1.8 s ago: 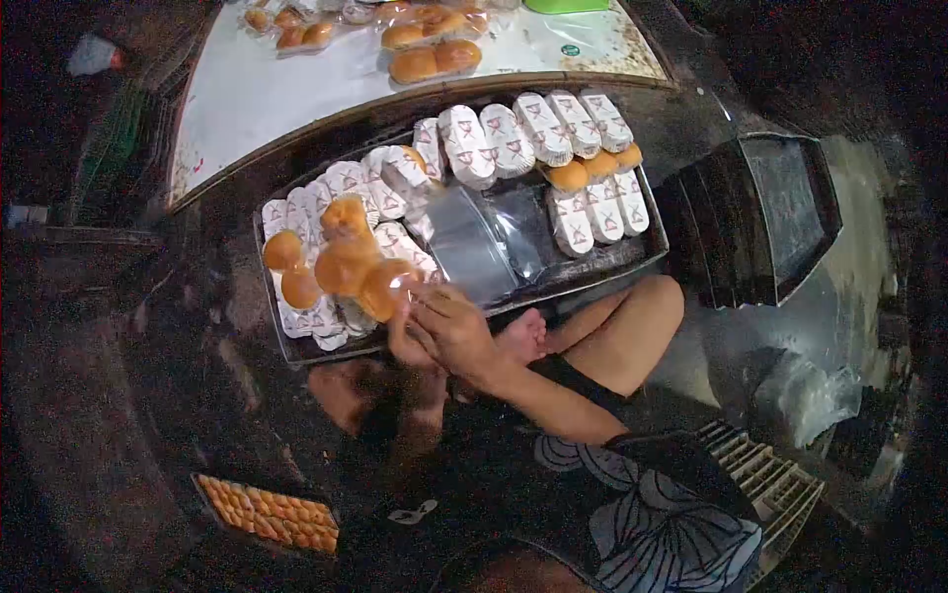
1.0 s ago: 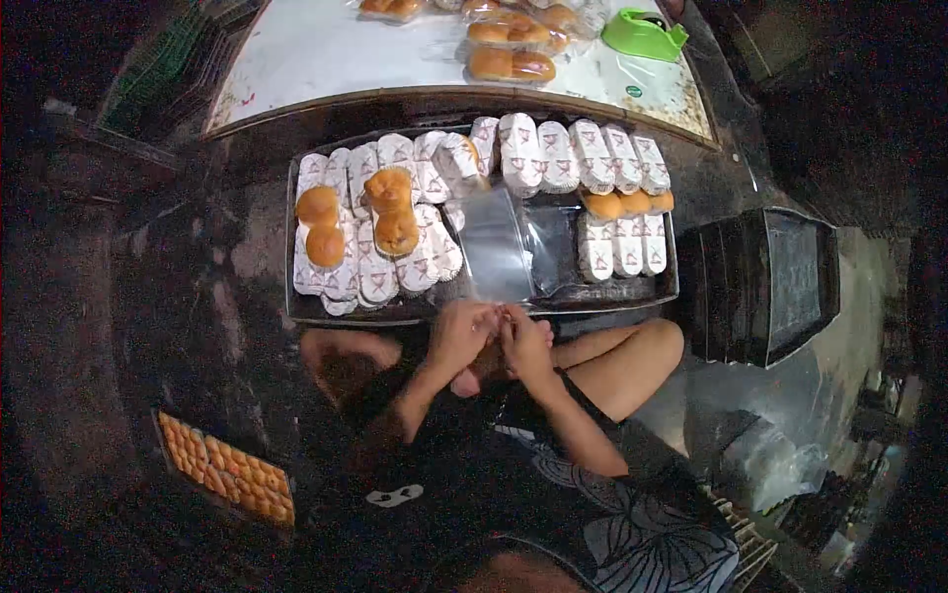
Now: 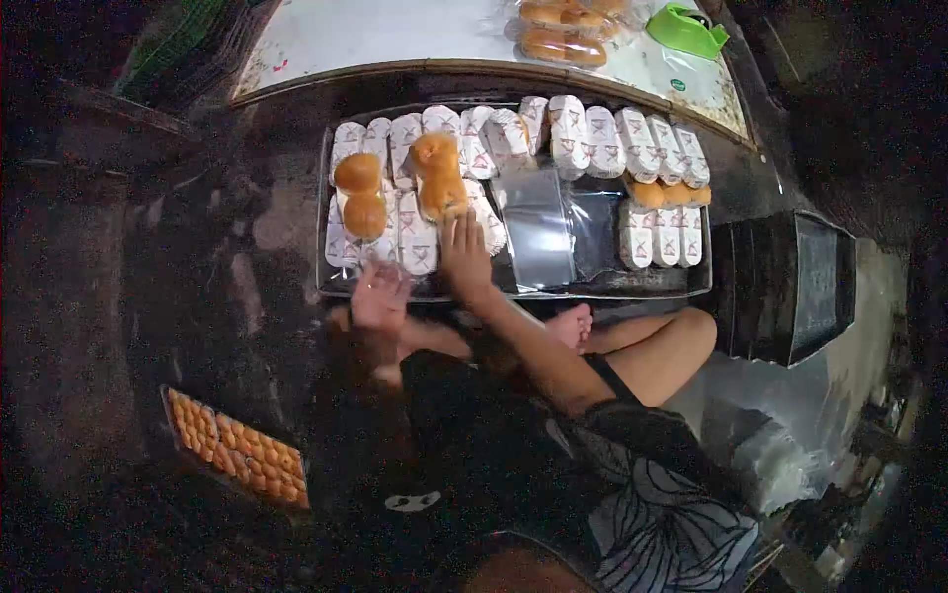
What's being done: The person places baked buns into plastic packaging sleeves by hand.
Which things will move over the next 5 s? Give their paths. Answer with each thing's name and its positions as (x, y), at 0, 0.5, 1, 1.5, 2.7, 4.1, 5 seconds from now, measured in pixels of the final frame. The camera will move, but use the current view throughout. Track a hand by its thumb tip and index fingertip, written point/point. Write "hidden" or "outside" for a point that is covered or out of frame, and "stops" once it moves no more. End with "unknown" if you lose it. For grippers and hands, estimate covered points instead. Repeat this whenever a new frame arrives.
golden bun in paper liner: (478, 218) (482, 276) (473, 297) (531, 202) hidden hidden hidden
golden bun with dark specks: (438, 175) (438, 175) (438, 175) (438, 175) (474, 197) (473, 281) hidden
clear plastic sleeve: (381, 274) (454, 250) (479, 287) (551, 205) hidden hidden hidden
clear plastic sleeve: hidden hidden hidden hidden (374, 246) (459, 270) hidden
left hand: (361, 269)/(379, 256) (417, 252)/(415, 217) (488, 288)/(487, 248) (547, 307)/(532, 277) (346, 262)/(354, 239) (473, 298)/(487, 260) (515, 298)/(518, 292)
right hand: (451, 242)/(456, 211) (524, 291)/(519, 265) (511, 289)/(537, 253) (572, 199)/(573, 181) (474, 209)/(485, 174) (485, 297)/(516, 258) (513, 344)/(523, 342)

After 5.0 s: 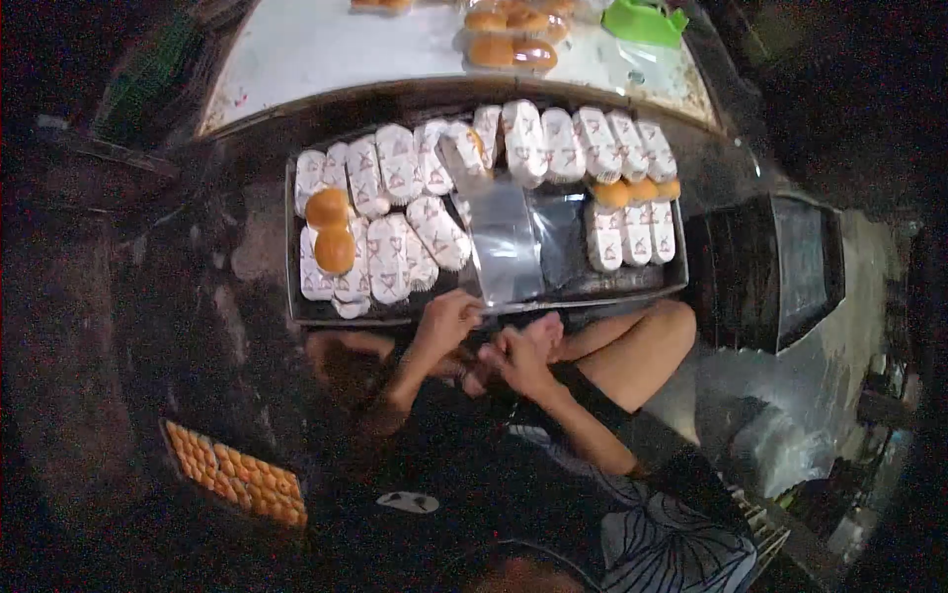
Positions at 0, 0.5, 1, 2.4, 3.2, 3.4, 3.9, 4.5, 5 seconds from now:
golden bun in paper liner: (438, 231) (438, 231) (477, 261) outside hidden hidden hidden hidden hidden
golden bun in paper liner: (416, 255) (416, 255) (416, 255) (416, 255) (416, 255) (414, 252) (427, 295) (426, 303) outside
clear plastic sleeve: (504, 259) (430, 289) (318, 285) outside hidden hidden hidden hidden hidden
clear plastic sleeve: hidden hidden hidden (505, 254) (397, 291) (338, 301) (391, 268) (411, 287) outside
left hand: (476, 315)/(479, 309) (410, 288)/(417, 270) (286, 298)/(305, 272) (496, 312)/(495, 295) (391, 293)/(397, 282) (342, 304)/(328, 298) (344, 290)/(341, 261) (416, 314)/(432, 282) (496, 312)/(496, 302)
right hand: (479, 361)/(489, 358) (472, 274)/(438, 268) (475, 284)/(479, 255) (480, 144)/(499, 106) (430, 287)/(409, 277) (419, 268)/(411, 239) (470, 318)/(476, 284) (452, 327)/(491, 273) (506, 138)/(519, 110)

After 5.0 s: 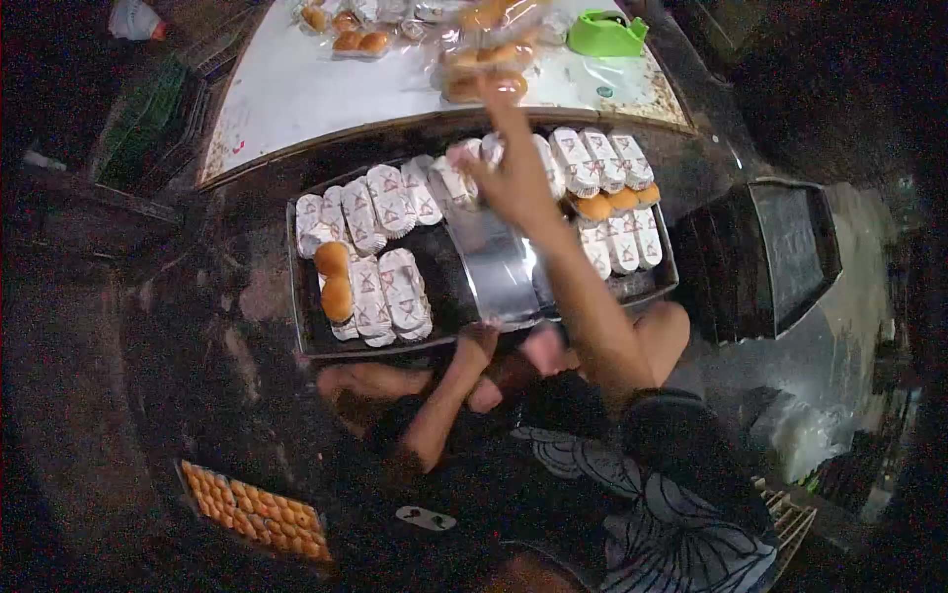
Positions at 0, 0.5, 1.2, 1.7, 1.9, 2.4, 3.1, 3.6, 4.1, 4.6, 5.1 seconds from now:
golden bun in paper liner: (403, 289) (403, 289) (410, 294) (452, 310) (446, 336) (420, 324) hidden hidden hidden hidden hidden
golden bun in paper liner: hidden hidden hidden (406, 297) (406, 297) (406, 297) (406, 297) (406, 297) (398, 303) (418, 326) (440, 353)
clear plastic sleeve: (499, 279) (462, 306) (367, 306) (341, 302) (367, 298) (410, 320) hidden hidden hidden hidden hidden
clear plastic sleeve: hidden hidden hidden hidden hidden hidden (499, 280) (446, 299) (330, 339) (362, 303) (414, 325)
left hand: (495, 332)/(494, 323) (481, 336)/(478, 331) (346, 303)/(358, 293) (317, 324)/(337, 295) (353, 322)/(366, 286) (428, 339)/(446, 318) (472, 336)/(472, 332) (475, 336)/(469, 331) (307, 346)/(313, 327) (356, 319)/(343, 291) (404, 336)/(396, 297)
right hand: (478, 168)/(488, 141) (483, 318)/(479, 311) (429, 304)/(416, 292) (458, 291)/(445, 278) (459, 318)/(456, 304) (443, 357)/(459, 327) (483, 372)/(486, 364) (481, 315)/(466, 312) (408, 310)/(383, 303) (415, 333)/(434, 310) (425, 334)/(456, 293)

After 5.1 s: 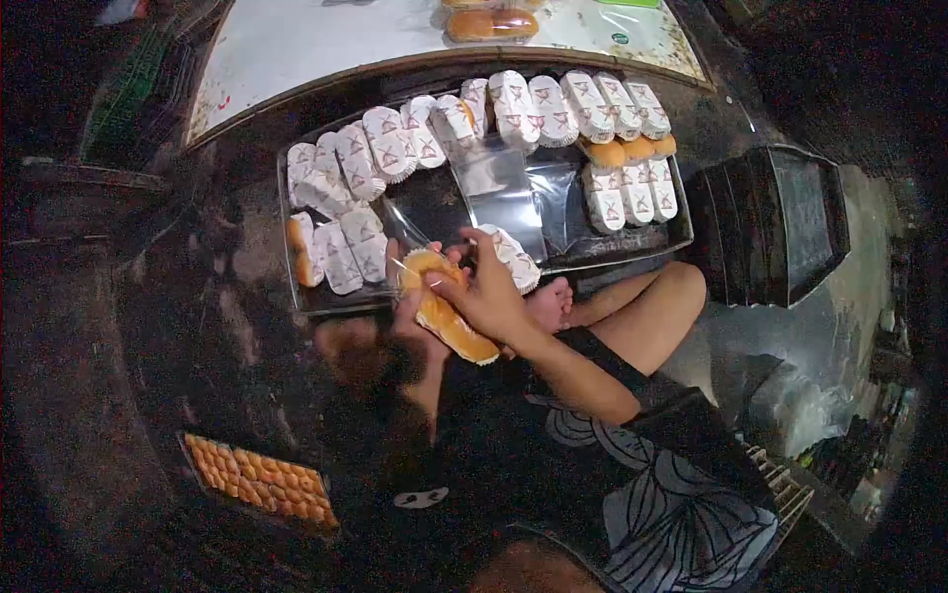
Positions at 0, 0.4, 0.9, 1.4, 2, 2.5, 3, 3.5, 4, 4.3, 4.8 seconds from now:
golden bun in paper liner: (447, 305) (417, 289) outside hidden hidden hidden hidden hidden hidden hidden hidden
golden bun in paper liner: (508, 258) (508, 258) (506, 258) (431, 229) (431, 229) (431, 229) (429, 244) (439, 287) (426, 244) outside hidden
clear plastic sleeve: (418, 274) (409, 285) outside hidden hidden hidden hidden hidden hidden hidden hidden
clear plastic sleeve: hidden hidden hidden (511, 213) (508, 228) (472, 226) (326, 274) (379, 236) (429, 245) outside hidden
clear plastic sleeve: hidden hidden hidden hidden hidden hidden hidden hidden hidden (510, 226) (504, 206)
left hand: (407, 286)/(397, 244) (417, 304)/(423, 265) (532, 279)/(520, 239) (513, 270)/(488, 243) (515, 291)/(517, 285) (458, 268)/(460, 248) (299, 295)/(310, 264) (398, 275)/(388, 233) (449, 266)/(463, 256) (498, 283)/(490, 280) (507, 265)/(504, 258)
right hand: (430, 284)/(464, 239) (449, 299)/(469, 254) (459, 93)/(467, 42) (542, 273)/(547, 254) (525, 296)/(535, 295) (498, 232)/(473, 214) (441, 227)/(426, 227) (423, 269)/(467, 221) (466, 255)/(476, 228) (466, 148)/(472, 107) (516, 262)/(522, 264)

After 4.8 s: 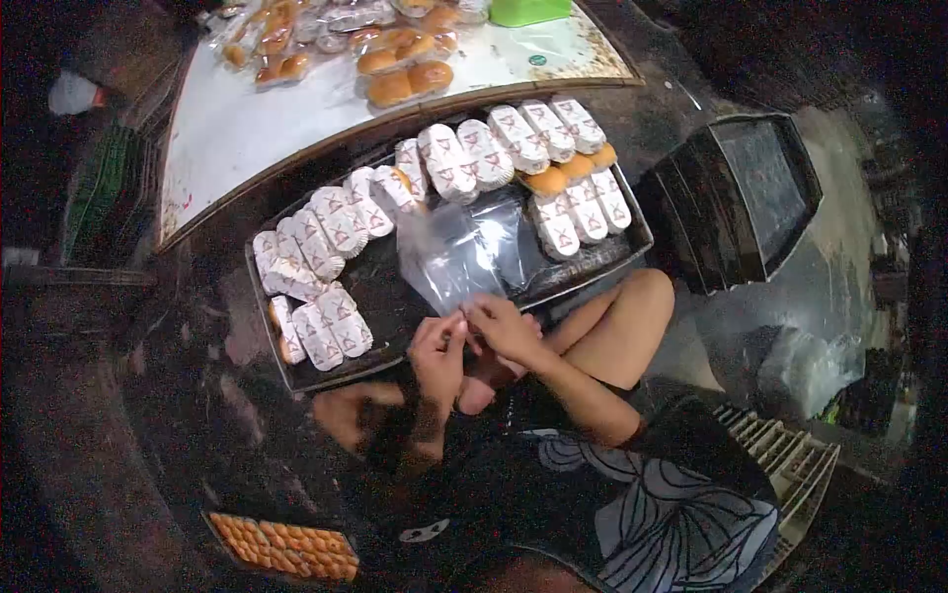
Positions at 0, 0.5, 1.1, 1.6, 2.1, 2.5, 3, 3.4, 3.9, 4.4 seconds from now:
golden bun in paper liner: (554, 225) (554, 225) (550, 256) (488, 310) (454, 368) (408, 335) (341, 338) (372, 339) (369, 333) hidden
clear plastic sleeve: (444, 267) (462, 267) (382, 332) (357, 338) (393, 323) (397, 335) (340, 338) (365, 338) (377, 335) hidden
clear plastic sleeve: hidden hidden (538, 254) (486, 333) (433, 368) (417, 354) (495, 306) (494, 256) stops
left hand: (456, 323)/(453, 316) (458, 313)/(453, 297) (355, 330)/(359, 309) (337, 346)/(346, 316) (394, 338)/(377, 298) (382, 339)/(404, 307) (312, 346)/(323, 317) (339, 343)/(352, 310) (404, 347)/(416, 328) (451, 341)/(450, 337)
right hand: (467, 316)/(474, 316) (493, 287)/(470, 278) (556, 250)/(545, 254) (498, 309)/(482, 293) (458, 352)/(467, 294) (438, 349)/(450, 311) (507, 291)/(507, 287) (418, 363)/(418, 311) (422, 342)/(417, 318) (461, 360)/(459, 342)

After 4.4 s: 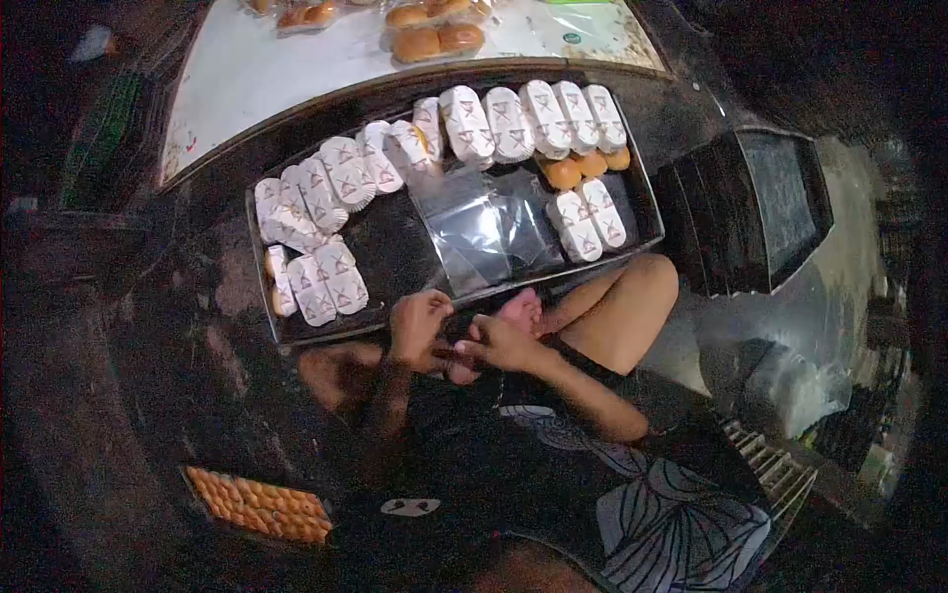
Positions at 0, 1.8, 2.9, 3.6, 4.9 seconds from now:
golden bun in paper liner: (575, 225) (427, 307) hidden hidden hidden
golden bun in paper liner: (604, 213) (604, 213) (604, 213) (584, 221) (409, 243)
clear plastic sleeve: (467, 249) (409, 295) hidden hidden hidden
clear plastic sleeve: hidden hidden (484, 235) (392, 257) (428, 248)
left hand: (451, 308)/(450, 303) (405, 299)/(399, 271) (523, 288)/(522, 290) (397, 263)/(403, 252) (477, 313)/(460, 284)
right hand: (461, 328)/(460, 310) (460, 318)/(487, 267) (526, 302)/(522, 292) (528, 228)/(568, 202) (452, 231)/(457, 223)

